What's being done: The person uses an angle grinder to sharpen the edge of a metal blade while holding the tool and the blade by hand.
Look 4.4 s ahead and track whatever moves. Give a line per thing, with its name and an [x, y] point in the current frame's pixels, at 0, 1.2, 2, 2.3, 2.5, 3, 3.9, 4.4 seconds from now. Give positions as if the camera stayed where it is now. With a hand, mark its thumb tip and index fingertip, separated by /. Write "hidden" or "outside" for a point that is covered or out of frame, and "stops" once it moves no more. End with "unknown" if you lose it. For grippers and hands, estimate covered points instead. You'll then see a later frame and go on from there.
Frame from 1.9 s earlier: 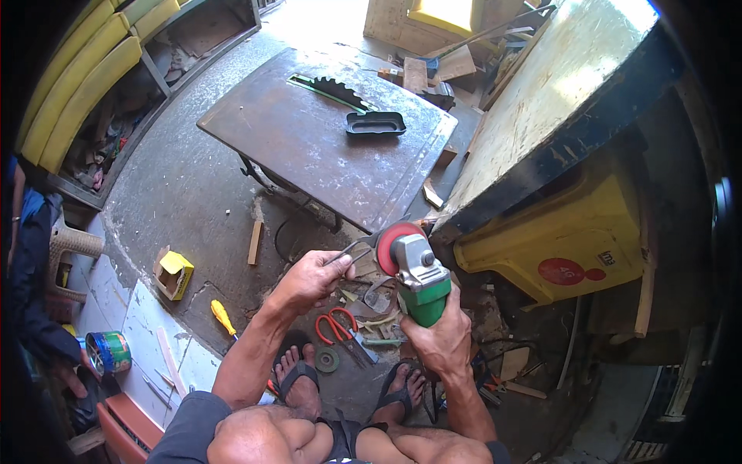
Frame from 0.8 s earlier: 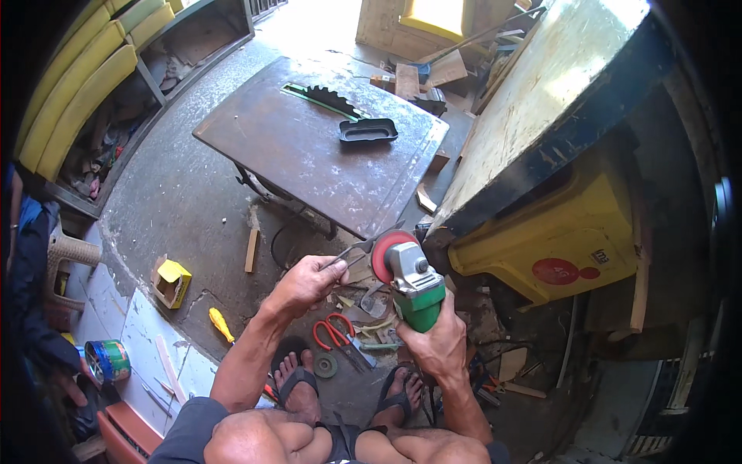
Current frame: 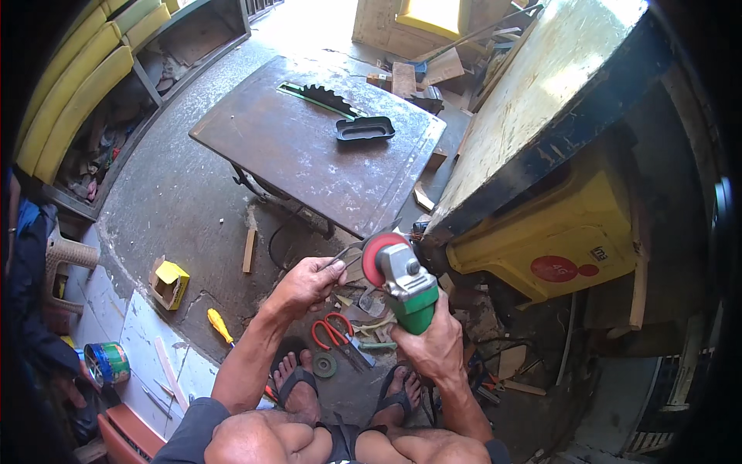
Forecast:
green angle grinder with red disc: [406, 282] [403, 276] [408, 270] [398, 276] [409, 266] [394, 289] [391, 287] [416, 272]
right hand: [397, 322]/[430, 281] [393, 318]/[428, 274] [395, 314]/[428, 276] [389, 320]/[422, 281] [396, 306]/[432, 271] [386, 332]/[420, 288] [383, 331]/[419, 287] [404, 310]/[442, 274]

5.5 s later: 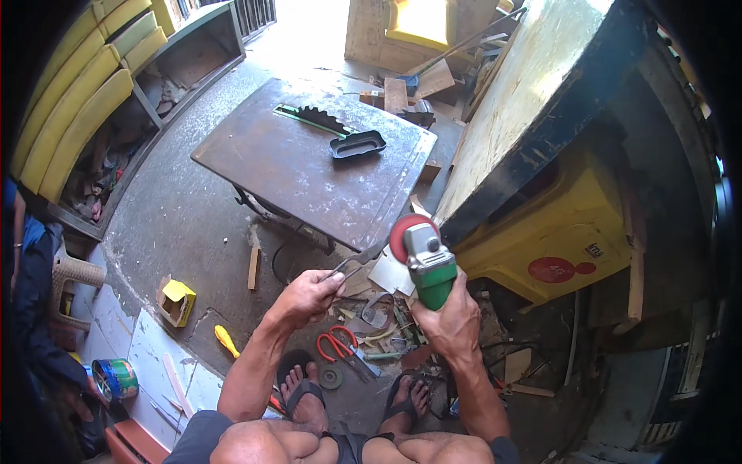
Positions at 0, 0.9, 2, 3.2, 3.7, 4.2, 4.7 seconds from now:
green angle grinder with red disc: [428, 262] [429, 280] [413, 279] [421, 288] [423, 283] [436, 270] [432, 253]
right hand: [416, 300]/[448, 266] [421, 318]/[453, 277] [410, 323]/[438, 283] [409, 322]/[439, 291] [408, 320]/[438, 291] [418, 310]/[448, 285] [423, 293]/[454, 258]

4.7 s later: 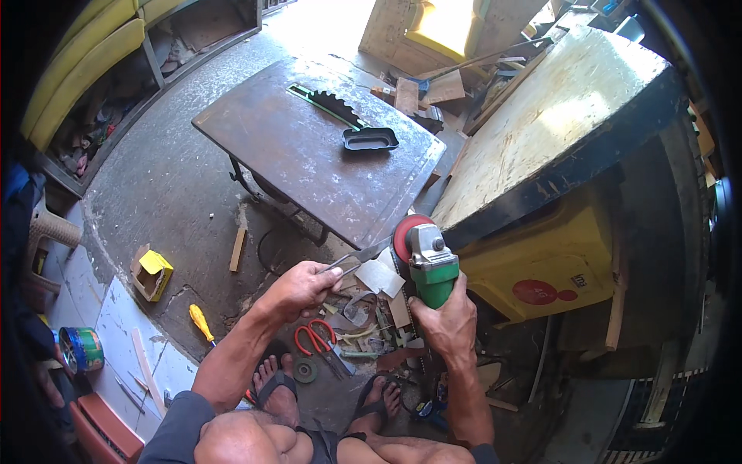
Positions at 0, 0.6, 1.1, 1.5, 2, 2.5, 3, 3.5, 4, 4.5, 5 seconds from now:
green angle grinder with red disc: [430, 262] [415, 268] [406, 271] [407, 271] [404, 270] [403, 274] [418, 265] [400, 272] [418, 261] [408, 267] [417, 262]
right hand: [417, 300]/[450, 269] [402, 308]/[438, 274] [397, 310]/[432, 275] [397, 308]/[432, 276] [395, 310]/[430, 276] [395, 314]/[430, 277] [407, 304]/[440, 271] [395, 311]/[428, 273] [406, 300]/[441, 268] [401, 307]/[435, 269] [405, 301]/[440, 268]

